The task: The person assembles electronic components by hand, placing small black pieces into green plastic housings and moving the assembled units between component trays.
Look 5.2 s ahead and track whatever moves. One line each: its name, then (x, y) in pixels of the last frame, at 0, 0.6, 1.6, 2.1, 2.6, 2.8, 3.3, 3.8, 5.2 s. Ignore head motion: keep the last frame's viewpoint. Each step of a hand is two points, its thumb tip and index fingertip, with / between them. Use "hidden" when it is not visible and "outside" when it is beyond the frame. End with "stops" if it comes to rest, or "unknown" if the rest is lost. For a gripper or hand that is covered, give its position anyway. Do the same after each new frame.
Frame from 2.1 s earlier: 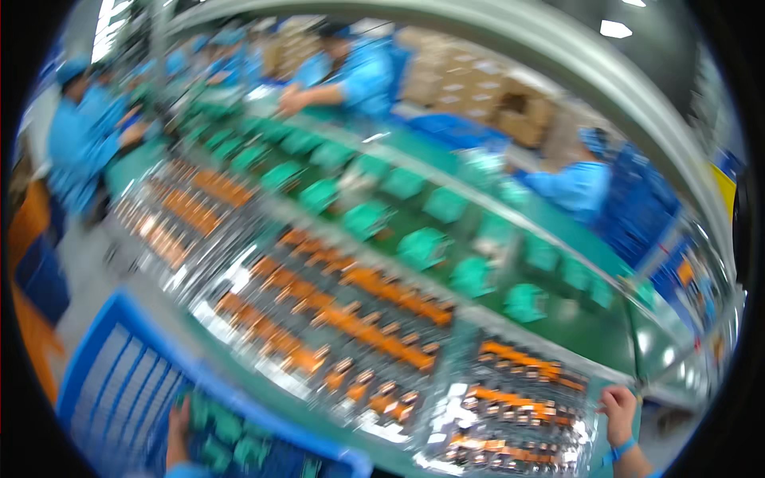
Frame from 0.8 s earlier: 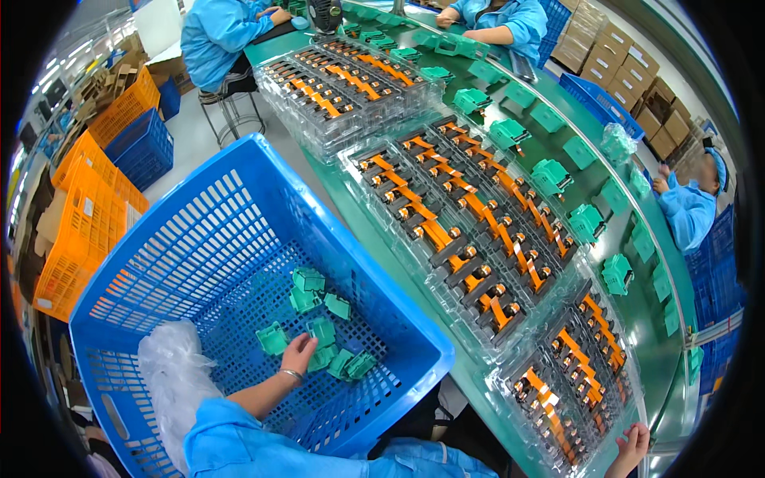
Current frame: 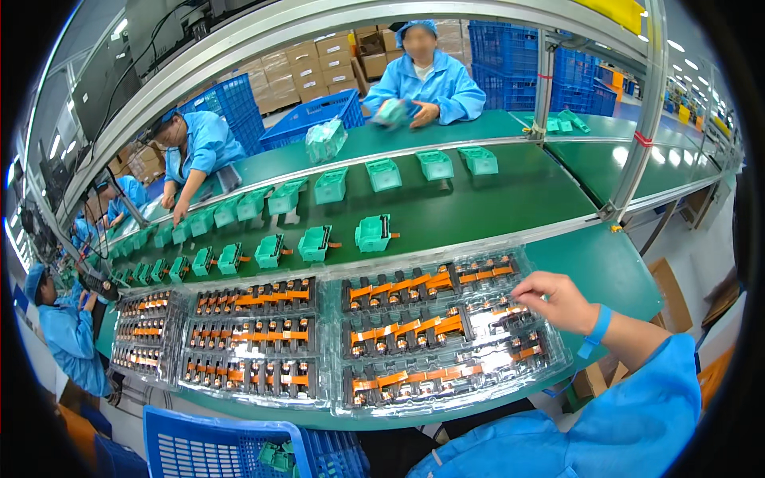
green plastic housing: (311, 468) (334, 375) (389, 342) (402, 346) (406, 350) (406, 350) (408, 348) (423, 210) (376, 231)
black component with orange ribbon cable: (461, 324) (464, 319) (468, 294) (436, 303) (421, 325) (424, 328) (423, 328) (440, 204) (390, 224)
left hand: (218, 470)/(204, 473) (311, 375)/(307, 348) (395, 371)/(365, 339) (416, 372)/(374, 337) (417, 374)/(380, 340) (419, 374)/(382, 339) (416, 371)/(378, 337) (226, 437)/(206, 427) outside/(297, 468)
right hand: (528, 293)/(522, 289) (471, 326)/(463, 323) (477, 302)/(466, 288) (446, 314)/(440, 303) (432, 329)/(425, 321) (430, 334)/(430, 326) (429, 336)/(430, 330) (437, 207)/(445, 207) (493, 322)/(477, 306)

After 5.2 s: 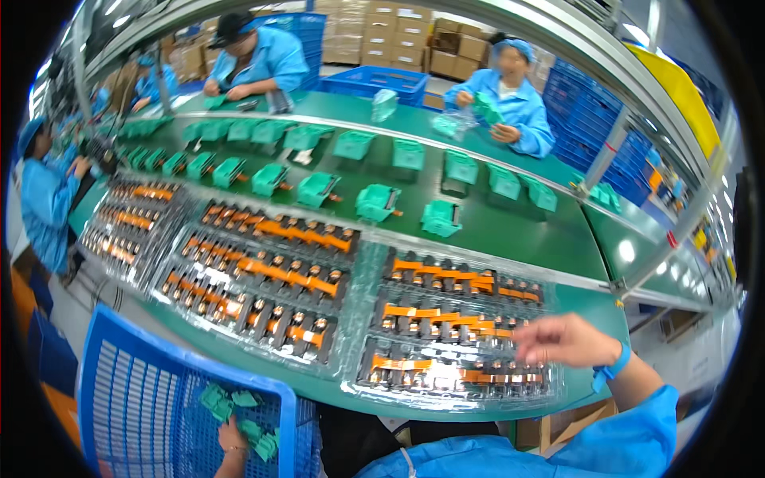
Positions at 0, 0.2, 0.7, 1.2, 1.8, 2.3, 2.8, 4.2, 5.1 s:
green plastic housing: hidden hidden hidden (299, 309) (350, 302) (388, 302) (414, 321) (492, 215) (454, 213)
black component with orange ribbon cable: (367, 361) (367, 361) (367, 361) (402, 367) (487, 247) (481, 278) (468, 296) (512, 217) (471, 213)
left hand: (240, 435)/(233, 419) (236, 433)/(231, 419) (156, 427)/(157, 420) (310, 334)/(321, 309) (366, 324)/(362, 294) (392, 330)/(388, 314) (426, 356)/(412, 337) (259, 348)/(236, 325) (273, 456)/(247, 439)
right hand: (537, 338)/(526, 320) (537, 313)/(530, 300) (396, 399)/(384, 374) (429, 365)/(423, 354) (496, 249)/(486, 246) (485, 281)/(476, 279) (475, 313)/(472, 301) (506, 220)/(509, 221) (513, 242)/(509, 239)

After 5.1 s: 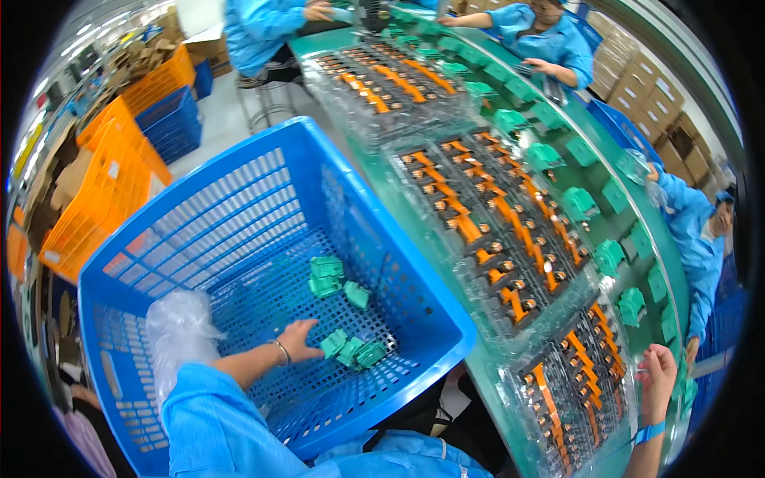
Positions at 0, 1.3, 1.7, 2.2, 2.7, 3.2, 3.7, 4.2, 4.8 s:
green plastic housing: (333, 344) (464, 285) (568, 327) (574, 352) (574, 358) (575, 369) (570, 375) (567, 376) (648, 320)
black component with orange ribbon cable: hidden (508, 347) (607, 363) (618, 362) (616, 374) (596, 370) (583, 376) (585, 375) (655, 334)
left hand: (319, 354)/(312, 323) (440, 303)/(467, 269) (565, 333)/(568, 318) (572, 362)/(573, 344) (562, 374)/(567, 363) (566, 394)/(569, 378) (562, 400)/(566, 386) (563, 396)/(565, 382) (510, 343)/(518, 298)
right hand: (652, 352)/(651, 348) (513, 367)/(515, 333) (635, 358)/(628, 352) (627, 372)/(624, 363) (619, 390)/(624, 385) (602, 386)/(603, 381) (587, 391)/(589, 385) (592, 390)/(589, 380) (656, 336)/(654, 338)

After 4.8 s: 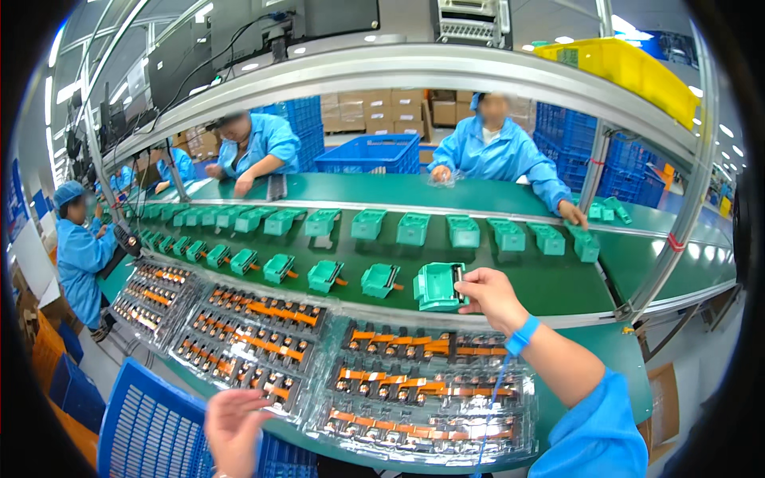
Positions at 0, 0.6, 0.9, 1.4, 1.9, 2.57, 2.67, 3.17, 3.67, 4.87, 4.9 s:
green plastic housing: (438, 287) (434, 286) (402, 284) stops
black component with orange ribbon cable: (459, 284) (450, 283) (416, 281) stops
green plastic housing: hidden hidden hidden hidden (233, 445) (179, 437) (158, 428) (333, 388) (370, 393) (365, 387) (365, 388)
black component with orange ribbon cable: hidden hidden hidden hidden (460, 347) (460, 347) (461, 346) (477, 335) (390, 371) (398, 366) (398, 367)
left hand: (261, 419)/(244, 393) outside outside/(223, 470) (260, 458)/(231, 458) (238, 444)/(215, 440) (170, 444)/(174, 434) (151, 444)/(158, 431) (304, 394)/(334, 382) (339, 387)/(370, 385) (364, 398)/(353, 381) (366, 398)/(354, 381)
right hand: (457, 287)/(461, 287) (446, 281)/(453, 283) (454, 296)/(454, 293) (451, 399)/(448, 396) (459, 393)/(457, 392) (478, 359)/(471, 351) (476, 354)/(465, 345) (481, 340)/(483, 333) (397, 381)/(396, 377) (409, 378)/(408, 367) (409, 379)/(408, 368)

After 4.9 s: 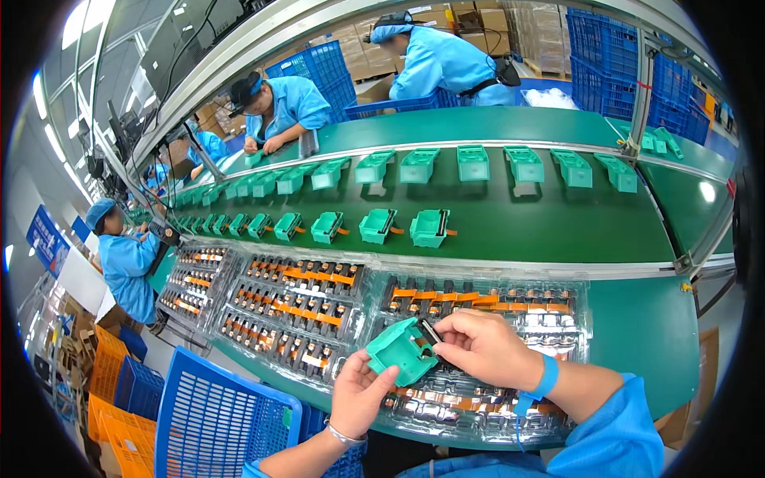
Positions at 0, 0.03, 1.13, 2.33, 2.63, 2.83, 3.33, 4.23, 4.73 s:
green plastic housing: (400, 353) (401, 353) (413, 363) (468, 234) (430, 242) stops
black component with orange ribbon cable: (429, 333) (429, 334) (435, 355) (483, 227) (445, 238) stops
green plastic housing: hidden hidden hidden (290, 422) (290, 422) (293, 420) (255, 440) (356, 372) (374, 359)
black component with orange ribbon cable: hidden hidden hidden hidden hidden hidden (473, 359) (457, 360) (482, 337)
left hand: (394, 370)/(384, 350) (395, 371)/(385, 350) (407, 384)/(392, 361) (272, 454)/(264, 451) (310, 439)/(284, 425) (313, 428)/(288, 415) (267, 437)/(262, 432) (349, 384)/(353, 354) (370, 371)/(374, 350)
right hand: (441, 349)/(440, 335) (441, 349)/(440, 336) (436, 363)/(441, 352) (494, 216)/(499, 220) (532, 236)/(533, 233) (535, 301)/(535, 293) (480, 382)/(477, 365) (452, 382)/(456, 358) (477, 349)/(485, 330)

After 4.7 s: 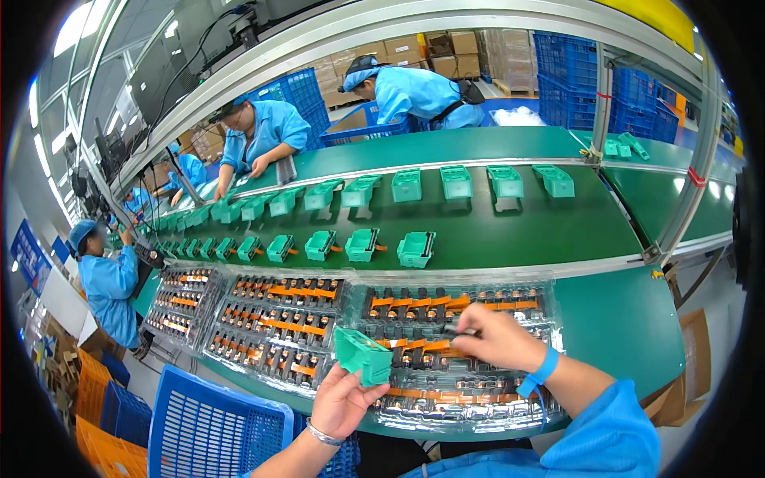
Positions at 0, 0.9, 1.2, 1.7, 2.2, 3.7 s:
green plastic housing: (362, 356) (388, 367) (393, 370) (395, 375) (398, 378) (460, 233)
black component with orange ribbon cable: (460, 333) (420, 350) (420, 351) (422, 362) (422, 366) (477, 223)
left hand: (360, 370)/(361, 352) (400, 388)/(369, 363) (401, 390)/(374, 364) (407, 395)/(378, 369) (411, 398)/(383, 373) outside
right hand: (456, 344)/(463, 327) (429, 366)/(434, 352) (426, 362)/(431, 353) (425, 372)/(430, 361) (423, 378)/(433, 364) (469, 226)/(474, 223)

